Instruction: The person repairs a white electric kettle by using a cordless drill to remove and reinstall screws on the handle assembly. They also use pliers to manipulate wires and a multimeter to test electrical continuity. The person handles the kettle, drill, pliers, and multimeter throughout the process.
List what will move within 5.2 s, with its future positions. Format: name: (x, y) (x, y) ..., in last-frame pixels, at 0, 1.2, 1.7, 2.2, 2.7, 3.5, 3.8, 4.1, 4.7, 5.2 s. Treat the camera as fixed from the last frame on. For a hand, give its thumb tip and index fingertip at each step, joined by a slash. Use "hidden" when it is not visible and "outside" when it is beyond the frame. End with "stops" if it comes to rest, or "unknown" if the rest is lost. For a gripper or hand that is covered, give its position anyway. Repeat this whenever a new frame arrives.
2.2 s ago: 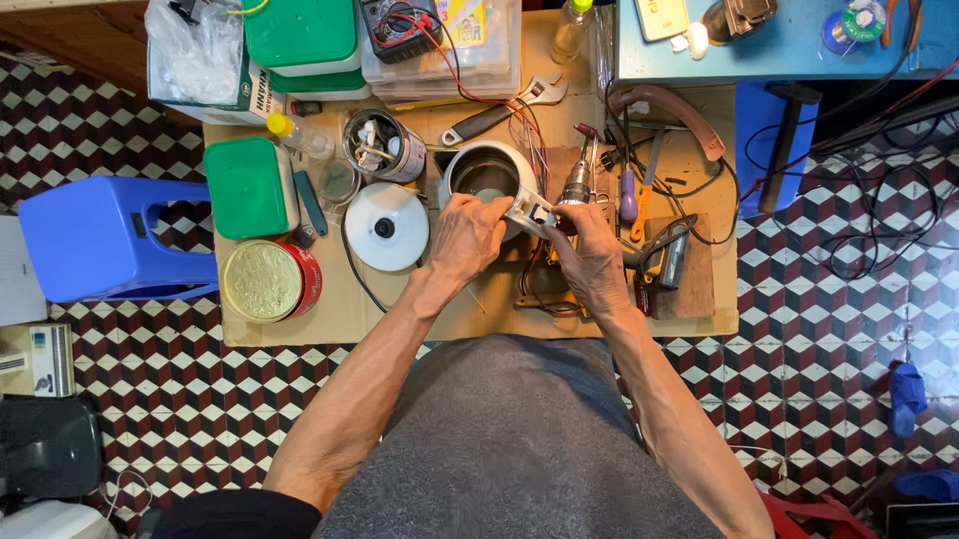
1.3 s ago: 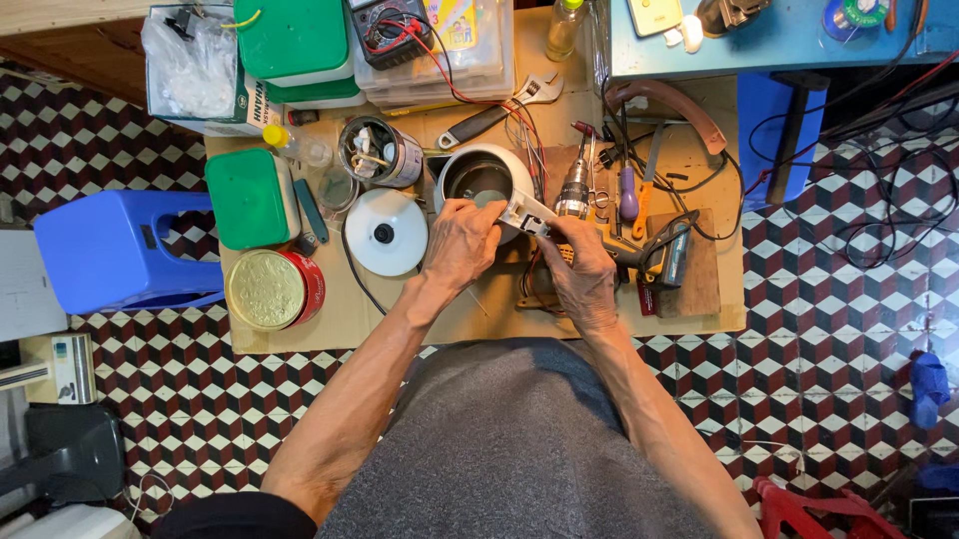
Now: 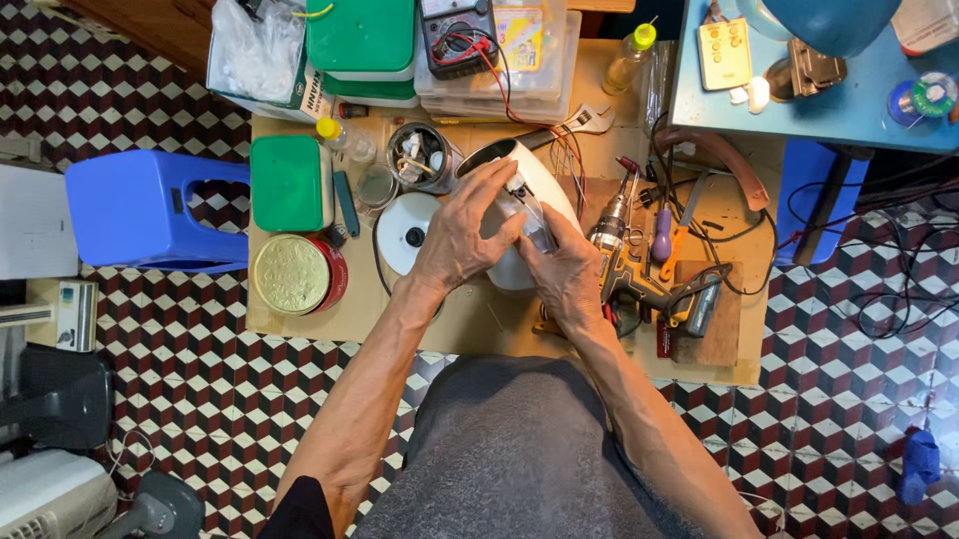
white electric kettle: (515, 207) (534, 210) (538, 219) (538, 222) (525, 223) (513, 238) (511, 244) (508, 237) (515, 242) (546, 216)
yellow and black cordless drill: (625, 271) (625, 271) (625, 271) (653, 273) (633, 274) (638, 266) (621, 295) (621, 295) (621, 295) (617, 257)
small white kettle switch: (517, 184) (568, 267) (572, 277) (575, 289) (554, 279) (547, 305) (549, 312) (546, 304) (572, 279) (595, 258)
left hand: (518, 218)/(509, 165) (552, 274)/(572, 243) (550, 287)/(566, 261) (557, 305)/(572, 276) (550, 295)/(550, 266) (547, 321)/(544, 297) (543, 326)/(539, 301) (540, 317)/(537, 288) (566, 309)/(556, 266) (460, 336)/(463, 334)
right hand: (520, 238)/(538, 203) (554, 289)/(564, 261) (581, 306)/(604, 261) (612, 287)/(631, 243) (649, 303)/(652, 285) (617, 259)/(614, 261) (570, 220)/(553, 201) (583, 228)/(576, 212) (587, 245)/(581, 226) (599, 279)/(598, 248)

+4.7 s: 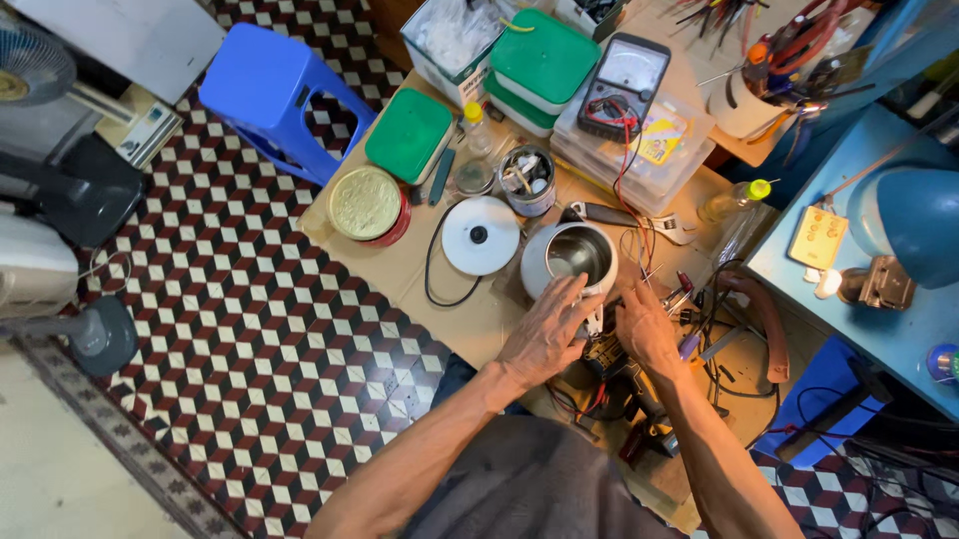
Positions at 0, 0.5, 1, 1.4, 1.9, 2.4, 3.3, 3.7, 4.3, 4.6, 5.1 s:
white electric kettle: (569, 265) (599, 253) stops
yellow and black cordless drill: (619, 367) (642, 330) (651, 347) stops
small white kettle switch: (596, 316) (619, 308) stops
left hand: (582, 341)/(599, 298) (474, 315)/(474, 317) (578, 182)/(628, 195) (612, 280)/(641, 286) (584, 269)/(561, 305) (576, 378)/(557, 405) (627, 399)/(630, 420) (637, 365)/(641, 382) (617, 326)/(623, 337) (605, 333)/(606, 340) (583, 273)/(585, 297)
right hand: (619, 308)/(622, 291) (614, 341)/(628, 315) (662, 281)/(720, 229) (673, 369)/(689, 362) (606, 502)/(617, 502) outside outside (719, 495)/(696, 469) (690, 424)/(675, 409) (663, 393)/(651, 385) (659, 350)/(645, 346)

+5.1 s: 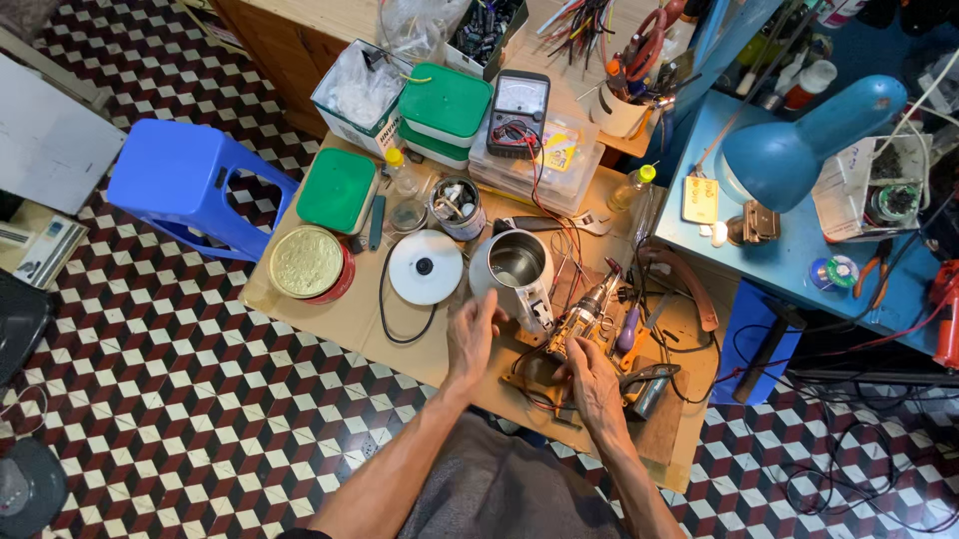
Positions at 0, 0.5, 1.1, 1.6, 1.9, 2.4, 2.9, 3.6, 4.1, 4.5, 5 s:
red multimeter probe with lead: hidden hidden (550, 227) (584, 333) (573, 340) (587, 349) (591, 390) (554, 306) (651, 321) (754, 396) (589, 398)
black multimeter probe with lead: hidden hidden (564, 235) (598, 321) (586, 330) (606, 318) (607, 385) (579, 382) (671, 328) (828, 378) (604, 349)
left hand: (492, 292)/(501, 314) (531, 197)/(519, 185) (538, 189)/(544, 201) (528, 162)/(533, 168) (543, 176)/(531, 178) (561, 367)/(573, 329) (596, 361)/(598, 390) (565, 250)/(596, 286) (514, 318)/(534, 359) (592, 400)/(573, 374) (568, 382)/(573, 366)
right hand: (572, 340)/(564, 342) (588, 308)/(583, 312) (531, 215)/(572, 192) (584, 326)/(579, 332) (590, 310)/(577, 317) (615, 298)/(596, 296) (640, 390)/(601, 425) (587, 400)/(561, 392) (672, 333)/(648, 316) (776, 380)/(752, 360) (608, 387)/(585, 387)

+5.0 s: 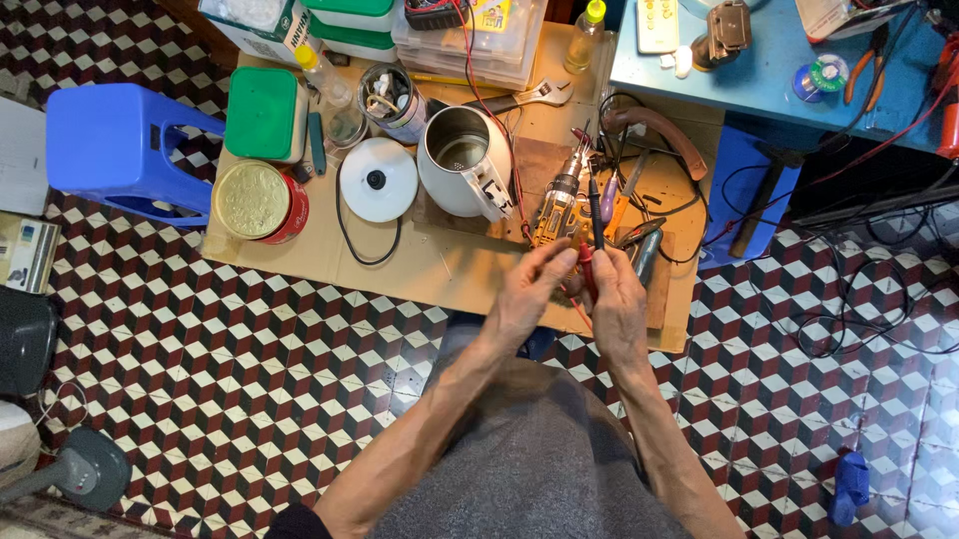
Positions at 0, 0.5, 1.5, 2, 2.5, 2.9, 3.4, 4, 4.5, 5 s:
red multimeter probe with lead: (587, 269) (463, 254) (500, 218) (506, 230) (510, 236) (510, 239) (503, 246) (492, 259) (493, 260) (492, 267)
black multimeter probe with lead: (596, 214) (623, 214) (537, 182) (549, 223) (545, 231) (544, 231) (533, 195) (526, 189) (522, 184) (522, 194)
small white kettle switch: (496, 195) (496, 195) (525, 192) (534, 193) (533, 202) (533, 206) (525, 210) (522, 213) (520, 211) (521, 218)
left hand: (564, 257)/(569, 243) (473, 235)/(478, 229) (519, 213)/(507, 201) (513, 213)/(517, 212) (520, 219)/(523, 222) (520, 223)/(524, 226) (515, 226)/(519, 234) (512, 226)/(517, 234) (514, 227)/(516, 235) (517, 237)/(517, 243)
right hand: (604, 253)/(581, 260) (605, 228)/(597, 207) (531, 192)/(531, 203) (544, 192)/(539, 203) (544, 201)/(538, 209) (543, 202)/(536, 213) (534, 201)/(533, 214) (527, 201)/(524, 213) (525, 201)/(523, 215) (526, 211)/(523, 224)

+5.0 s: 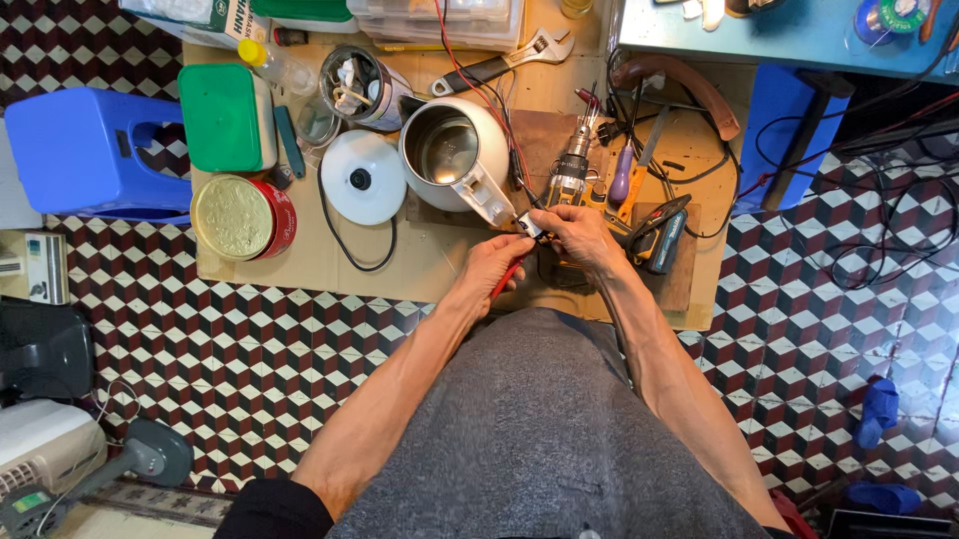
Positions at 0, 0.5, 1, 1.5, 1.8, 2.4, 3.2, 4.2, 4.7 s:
black multimeter probe with lead: (529, 195) (534, 196) (652, 210) (617, 246) (605, 220) (610, 214) (594, 210) (606, 203) (605, 198)
right hand: (535, 215)/(534, 226) (543, 207)/(537, 226) (671, 233)/(675, 212) (607, 246)/(600, 251) (568, 225)/(572, 222) (568, 223)/(575, 220) (564, 215)/(570, 213) stops

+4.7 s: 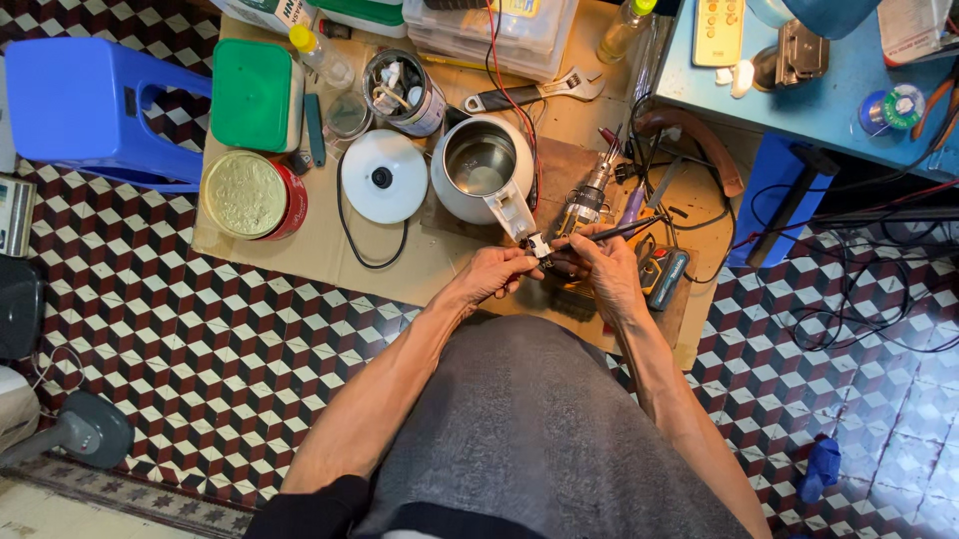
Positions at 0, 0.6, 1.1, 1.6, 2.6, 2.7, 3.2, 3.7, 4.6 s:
red multimeter probe with lead: (512, 279) (511, 262) stops
black multimeter probe with lead: (617, 231) (606, 224) (601, 220) (601, 214) (599, 205) (599, 207) (595, 218) stops
small white kettle switch: (539, 246) (530, 245) (526, 237) (524, 232) (520, 222) (521, 224) (527, 230) stops
left hand: (532, 259)/(534, 267) (524, 260)/(529, 262) (519, 251)/(524, 255) (518, 248)/(523, 254) (513, 241)/(519, 255) (516, 241)/(520, 256) stops
right hand: (578, 235)/(580, 235) (567, 232)/(563, 234) (565, 225)/(565, 222) (564, 221)/(565, 217) (560, 212)/(560, 208) (560, 213)/(560, 209) (547, 229)/(560, 215) stops

